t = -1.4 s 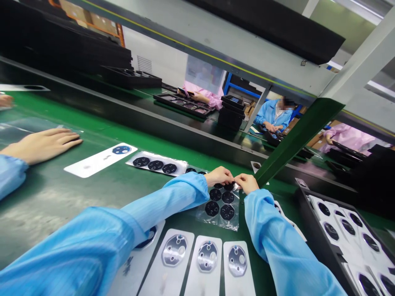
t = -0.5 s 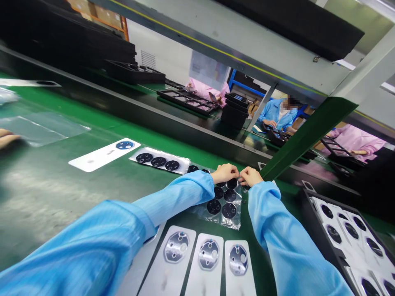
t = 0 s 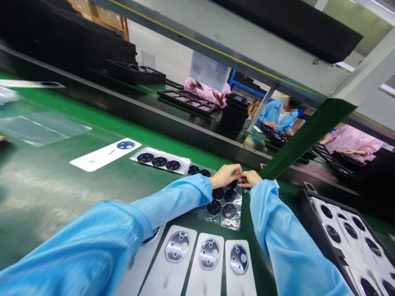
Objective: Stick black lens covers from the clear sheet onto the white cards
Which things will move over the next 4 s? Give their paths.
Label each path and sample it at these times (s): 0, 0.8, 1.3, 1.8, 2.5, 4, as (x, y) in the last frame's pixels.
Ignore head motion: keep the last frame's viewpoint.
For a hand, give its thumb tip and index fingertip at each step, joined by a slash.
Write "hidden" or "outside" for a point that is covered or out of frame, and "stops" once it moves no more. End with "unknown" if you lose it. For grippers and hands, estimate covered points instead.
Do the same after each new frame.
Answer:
left hand: (243, 177)/(243, 172) (240, 173)/(239, 168) (239, 175)/(238, 175) stops

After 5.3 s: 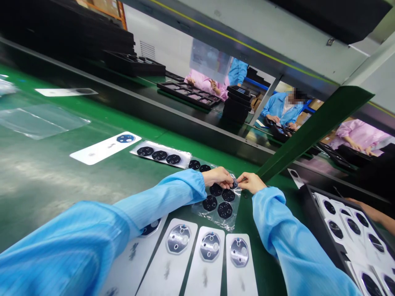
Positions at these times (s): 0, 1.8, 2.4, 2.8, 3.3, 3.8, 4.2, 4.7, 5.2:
left hand: (237, 181)/(236, 181) (241, 181)/(240, 180) (238, 177)/(237, 176) (240, 175)/(240, 172) (242, 175)/(242, 171) (243, 176)/(243, 171) (243, 176)/(242, 171) (242, 175)/(242, 170) (233, 187)/(234, 184)
right hand: (235, 181)/(235, 181) (234, 180)/(236, 179) (236, 179)/(236, 180) (237, 175)/(236, 177) (239, 171)/(239, 173) unknown

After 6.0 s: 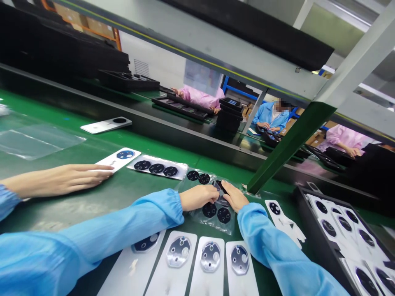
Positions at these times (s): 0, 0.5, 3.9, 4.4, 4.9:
clear protective film: (218, 204) (215, 207) outside outside hidden
left hand: (217, 202)/(216, 202) (204, 201)/(203, 208) outside unknown
right hand: (222, 195)/(219, 184) (222, 197)/(218, 185) outside outside outside/(287, 284)

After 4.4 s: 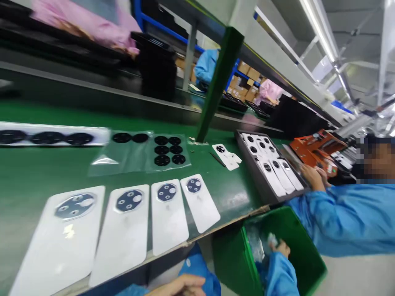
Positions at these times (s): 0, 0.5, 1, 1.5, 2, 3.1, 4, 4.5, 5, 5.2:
white phone back card: (122, 232) (122, 232) (122, 232) (122, 232) (122, 232) (136, 237) (135, 237) (127, 240) (128, 229) (131, 229)
right hand: (289, 222)/(294, 216) (223, 190)/(221, 183) (200, 185)/(190, 188) (199, 185)/(188, 186) (200, 188)/(189, 188) (138, 201)/(118, 203) (141, 202)/(126, 199) (138, 201)/(123, 199) (177, 161)/(176, 161) (188, 150)/(189, 148)

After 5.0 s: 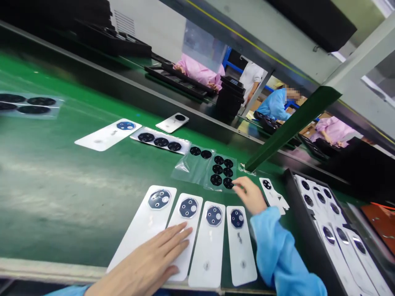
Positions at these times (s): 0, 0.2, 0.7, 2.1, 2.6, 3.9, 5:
small piece of clear tape: hidden (241, 174) (249, 208) (258, 222) (248, 219) (239, 221) (240, 221)
left hand: (179, 263)/(195, 240) (180, 263)/(197, 244) (234, 253)/(238, 247) (240, 258)/(240, 264) (241, 236)/(239, 236) (238, 235)/(240, 236) (239, 233)/(241, 236)
right hand: (233, 187)/(231, 186) (240, 175)/(240, 174) (248, 205)/(247, 207) (262, 223)/(260, 224) (253, 221)/(250, 222) (249, 219)/(241, 223) (249, 216)/(240, 222)

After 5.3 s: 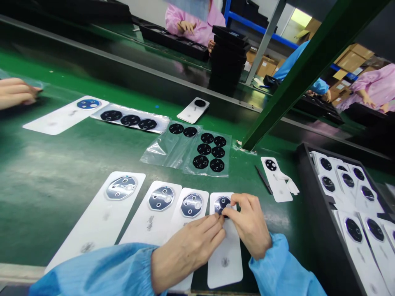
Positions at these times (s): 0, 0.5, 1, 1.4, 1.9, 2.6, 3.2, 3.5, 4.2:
small piece of clear tape: (222, 213) (250, 208) (240, 207) (237, 205) (221, 207) (216, 206) (220, 202) (218, 205) (217, 208)
left hand: (213, 232)/(221, 230) (213, 233)/(223, 230) (202, 226)/(212, 225) (204, 224)/(212, 224) stops
right hand: (233, 208)/(224, 215) (255, 200)/(252, 211) (241, 207)/(242, 203) (240, 207)/(238, 205) (227, 207)/(222, 209) (226, 203)/(220, 209) (228, 201)/(221, 205) (226, 202)/(220, 207) (228, 204)/(221, 210)

